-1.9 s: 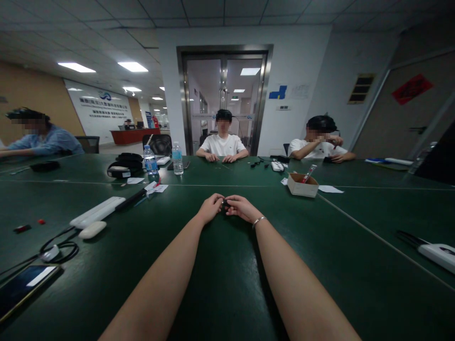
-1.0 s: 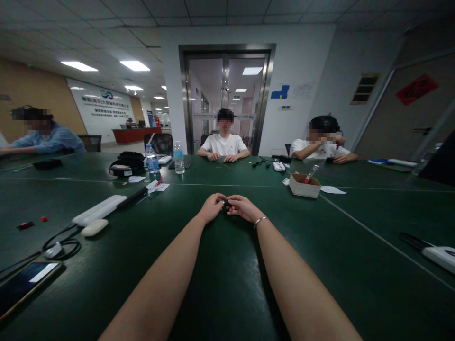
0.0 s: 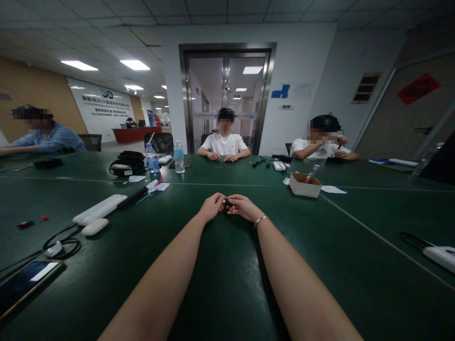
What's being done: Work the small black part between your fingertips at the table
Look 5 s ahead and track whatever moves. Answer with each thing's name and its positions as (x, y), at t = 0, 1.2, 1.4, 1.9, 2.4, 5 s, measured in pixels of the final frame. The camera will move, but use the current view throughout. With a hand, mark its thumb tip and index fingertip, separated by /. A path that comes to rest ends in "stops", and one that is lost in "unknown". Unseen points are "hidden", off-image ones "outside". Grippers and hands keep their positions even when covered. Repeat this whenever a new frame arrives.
small black plastic part: (226, 204) (227, 203) (227, 203) (226, 204) (226, 200) (249, 201)
right hand: (250, 204)/(250, 202) (251, 204)/(249, 202) (251, 204)/(249, 202) (249, 205)/(249, 203) (246, 207)/(248, 203) (268, 208)/(267, 206)

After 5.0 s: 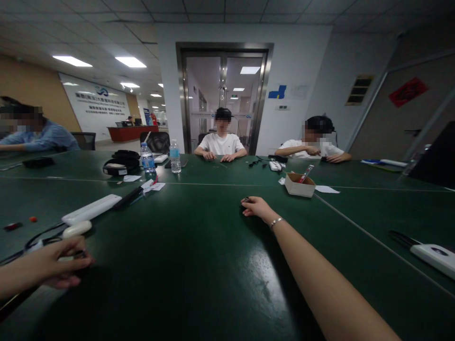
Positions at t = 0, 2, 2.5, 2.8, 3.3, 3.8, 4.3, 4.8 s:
small black plastic part: (245, 201) (235, 200) (234, 201) (232, 203) stops
right hand: (264, 208)/(263, 206) (255, 211)/(253, 206) (253, 210)/(251, 208) (250, 211)/(250, 210) stops

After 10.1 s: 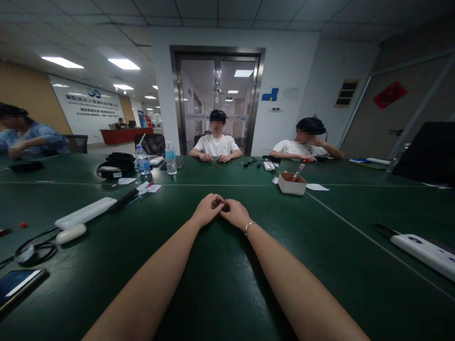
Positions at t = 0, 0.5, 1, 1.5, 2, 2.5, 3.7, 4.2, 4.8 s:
left hand: (244, 209)/(246, 207) (241, 209)/(240, 205) (240, 206)/(239, 204) (238, 204)/(237, 205) (239, 202)/(236, 206) (242, 207)/(239, 210) stops
right hand: (241, 215)/(243, 213) (243, 208)/(243, 205) (245, 209)/(245, 203) (245, 206)/(245, 203) (246, 205)/(244, 204) (247, 207)/(244, 204) (247, 208)/(244, 205) (247, 210)/(244, 205) (245, 212)/(244, 205)

